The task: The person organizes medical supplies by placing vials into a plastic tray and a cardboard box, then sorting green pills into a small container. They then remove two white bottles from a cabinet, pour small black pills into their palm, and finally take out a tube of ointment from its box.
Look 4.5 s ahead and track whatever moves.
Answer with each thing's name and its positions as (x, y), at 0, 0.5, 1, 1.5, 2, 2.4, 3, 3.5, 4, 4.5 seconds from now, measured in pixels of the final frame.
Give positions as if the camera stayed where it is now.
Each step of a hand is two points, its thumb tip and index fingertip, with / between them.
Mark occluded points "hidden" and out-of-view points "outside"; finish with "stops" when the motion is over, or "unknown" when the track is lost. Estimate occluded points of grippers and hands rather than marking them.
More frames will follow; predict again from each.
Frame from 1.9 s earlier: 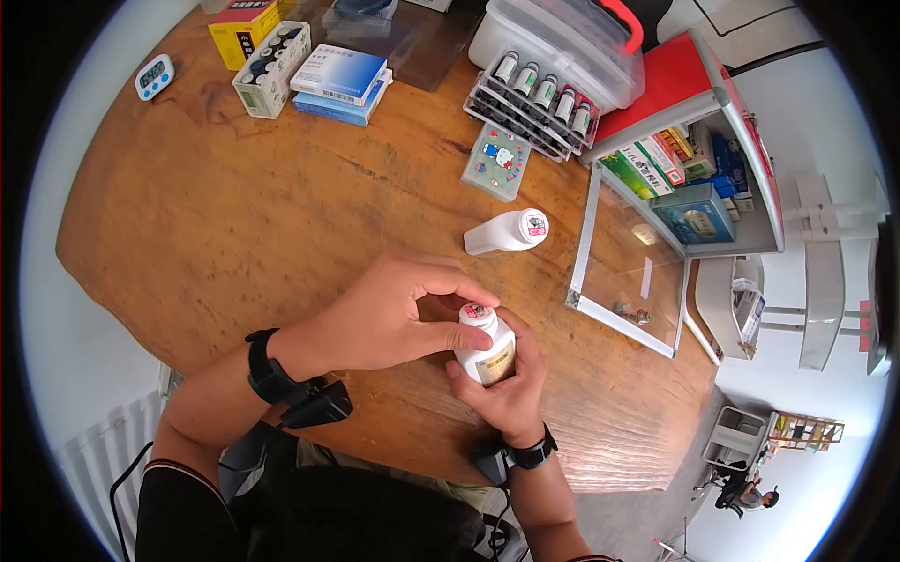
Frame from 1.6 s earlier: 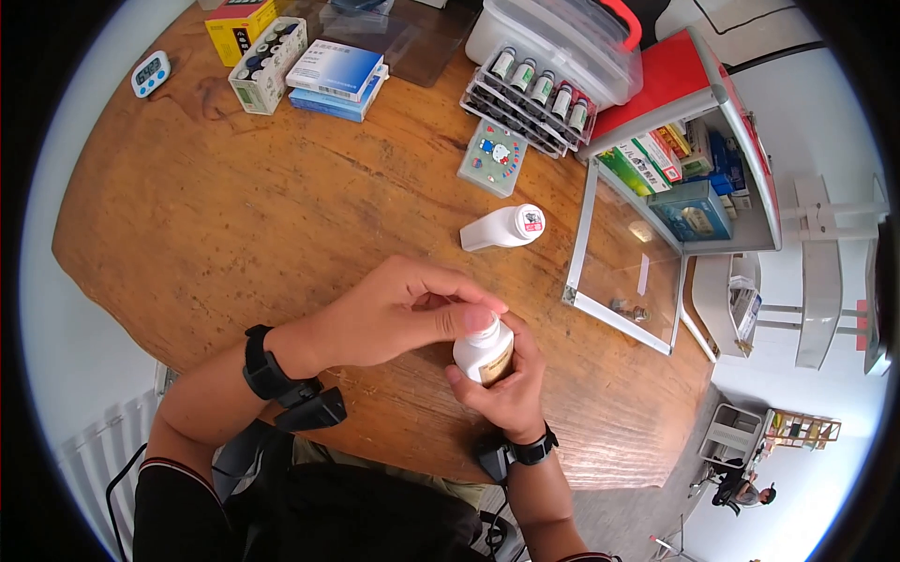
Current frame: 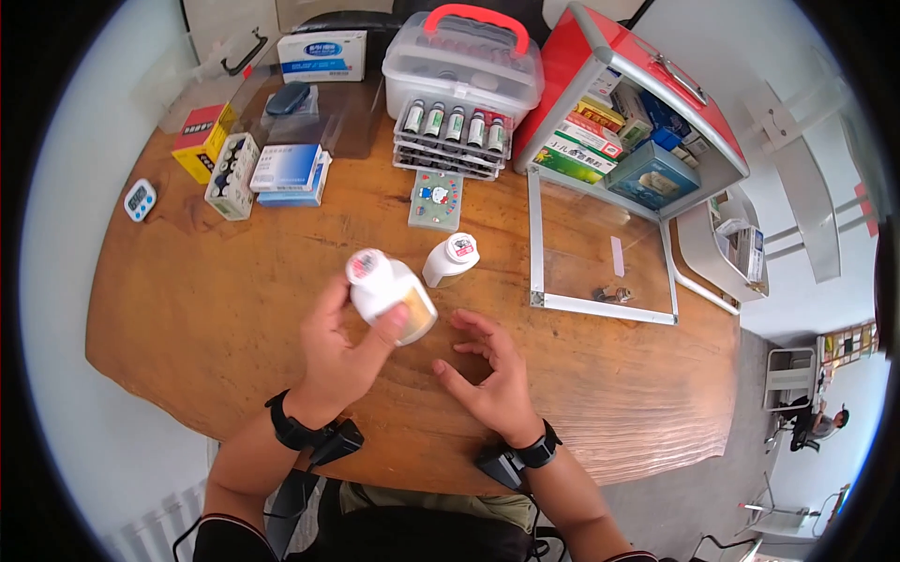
white medicine bottle: (390, 296) (394, 265) (406, 287) (430, 310) (560, 378) (679, 357) (702, 291) stops
white medicine bottle: (450, 260) (450, 260) (440, 309) (448, 348) (577, 407) (686, 378) (710, 308) (721, 322) (718, 302) (718, 303)
left hand: (402, 312)/(383, 266) (407, 298)/(389, 254) (425, 330)/(414, 250) (449, 368)/(442, 276) (469, 427)/(499, 379) (472, 419)/(491, 387) (476, 405)/(490, 378) (478, 398)/(490, 377) stops
right hand: (437, 365)/(459, 312) (457, 343)/(489, 292) (397, 329)/(444, 266) (420, 354)/(473, 291) (539, 392)/(579, 366) (669, 360)/(686, 358) (695, 289)/(707, 297) (699, 318)/(712, 329) (694, 311)/(710, 306) (717, 335)/(715, 333)

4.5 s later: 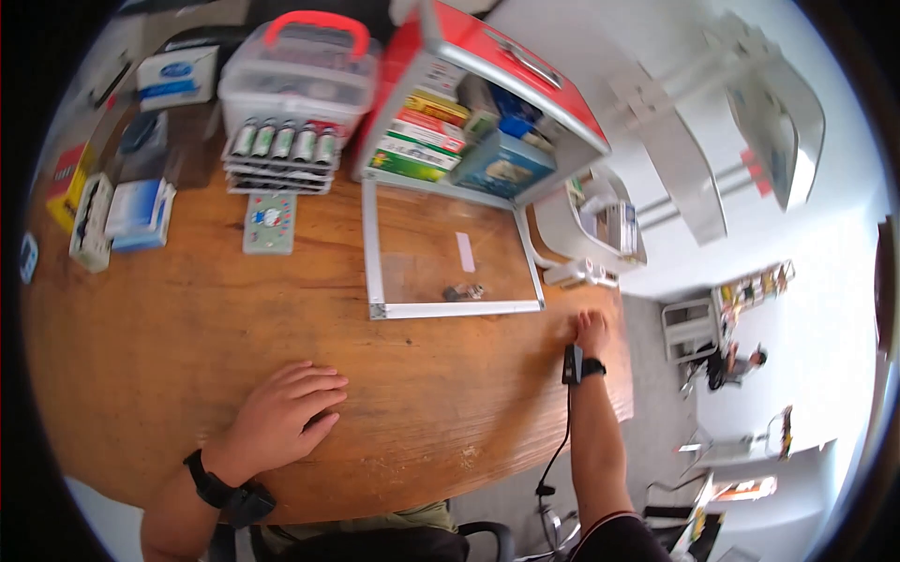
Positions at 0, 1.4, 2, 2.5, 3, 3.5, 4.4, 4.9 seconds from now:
red and white ointment box: (427, 132) (437, 144) (328, 359) (320, 355) (330, 357) (335, 365) (342, 376) (350, 382)
left hand: (334, 417)/(339, 399) (325, 419)/(332, 401) (307, 404)/(301, 352) (265, 355)/(285, 338) (268, 368)/(288, 338) (270, 374)/(297, 343) (295, 411)/(314, 350) (309, 429)/(323, 367)
right hand: (595, 310)/(593, 308) (433, 173)/(470, 168) (334, 375)/(313, 352) (400, 346)/(376, 346) (419, 343)/(387, 352) (410, 351)/(381, 347) (387, 341)/(370, 353) (395, 337)/(376, 344)

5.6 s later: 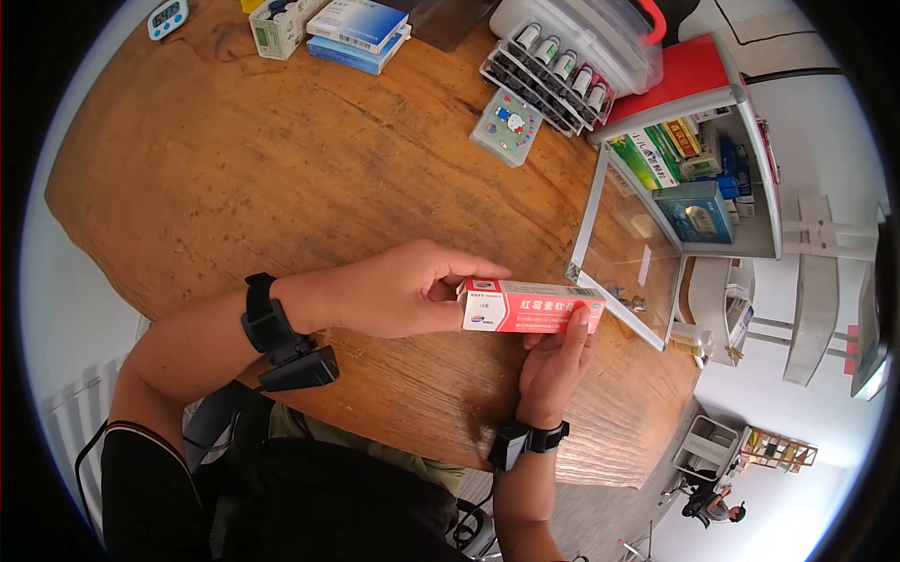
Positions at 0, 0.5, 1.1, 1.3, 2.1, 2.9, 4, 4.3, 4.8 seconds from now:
red and white ointment box: (532, 308) (540, 311) (544, 313) (544, 314) (552, 320) (553, 318) (553, 311) (547, 312) (555, 352)
red and white ointment tube: hidden hidden hidden hidden hidden (480, 297) (472, 232) (428, 240) (419, 253)
left hand: (468, 321)/(508, 278) (460, 304)/(510, 280) (482, 309)/(506, 287) (479, 289)/(501, 286) (475, 293)/(485, 289) (473, 319)/(488, 287) (451, 196)/(456, 198) (427, 172)/(435, 186) (443, 181)/(439, 226)
right hand: (588, 309)/(564, 305) (596, 308)/(574, 288) (599, 313)/(569, 302) (605, 314)/(573, 291) (553, 347)/(548, 297) (547, 342)/(550, 296) (572, 335)/(557, 309) (571, 331)/(554, 301) (589, 345)/(526, 330)

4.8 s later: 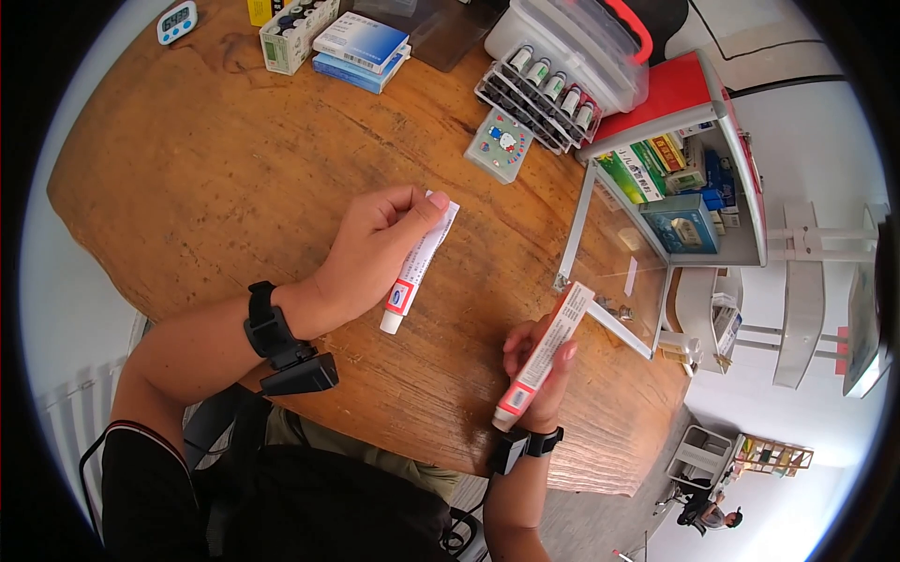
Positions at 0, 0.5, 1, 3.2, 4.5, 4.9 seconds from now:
red and white ointment box: (544, 354) (519, 274) (503, 243) stops
red and white ointment tube: (418, 263) (428, 263) (488, 290) (490, 300) (487, 301) (488, 314)
left hand: (441, 196)/(436, 238) (440, 196)/(439, 238) (463, 262)/(473, 274) (481, 292)/(478, 294) (480, 307)/(479, 296) (477, 319)/(477, 308)
right hand: (576, 350)/(517, 338) (548, 327)/(542, 305) (535, 327)/(518, 314) unknown

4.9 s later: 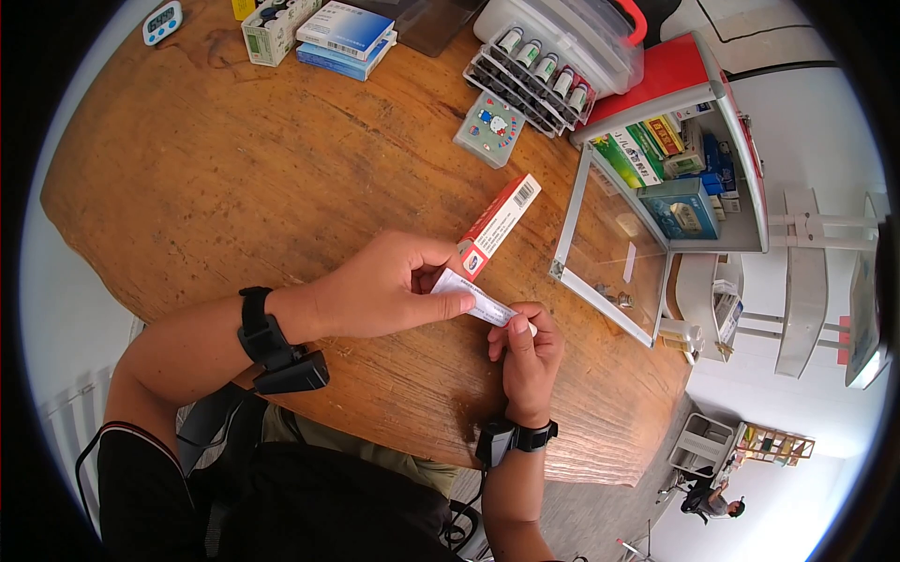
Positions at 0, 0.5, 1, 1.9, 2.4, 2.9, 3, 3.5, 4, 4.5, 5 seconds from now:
red and white ointment tube: (481, 302) (484, 310) (482, 311) (493, 324) (514, 330) (518, 334) (513, 334) (509, 317) (509, 310) (505, 300) (504, 310)
left hand: (468, 308)/(468, 295) (470, 298)/(459, 306) (472, 279)/(451, 309) (463, 340)/(447, 335) (483, 342)/(462, 346) (474, 345)/(465, 350) (473, 344)/(462, 351) (485, 318)/(464, 338) (478, 319)/(455, 343) (475, 319)/(455, 335) (482, 343)/(470, 349)

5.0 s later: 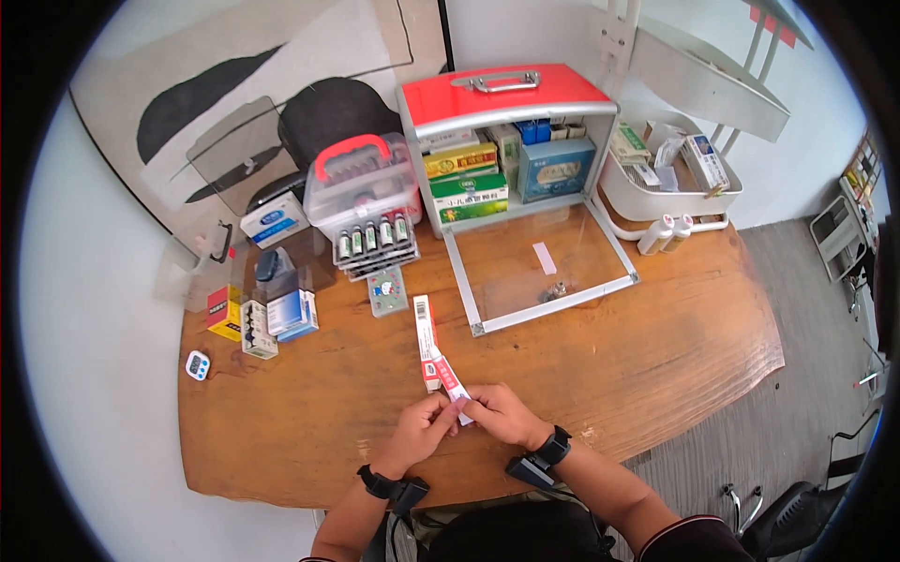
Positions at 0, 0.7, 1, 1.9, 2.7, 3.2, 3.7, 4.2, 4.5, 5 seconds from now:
red and white ointment tube: (451, 382) (541, 475) (613, 497) hidden (621, 492) (459, 487) (399, 453) stops
left hand: (455, 408)/(459, 415) (445, 494)/(446, 492) (395, 525)/(387, 515) (390, 523)/(371, 504) (408, 543)/(393, 517) (477, 508)/(492, 485) (396, 442)/(406, 456) (398, 435)/(407, 449) stops
right hand: (458, 403)/(451, 413) (529, 490)/(543, 488) (604, 498)/(603, 488) (627, 496)/(635, 501) (613, 497)/(621, 491) (452, 513)/(460, 498) (599, 523)/(598, 531) (589, 504)/(589, 506) (583, 497)/(581, 497) (570, 486)/(565, 482)

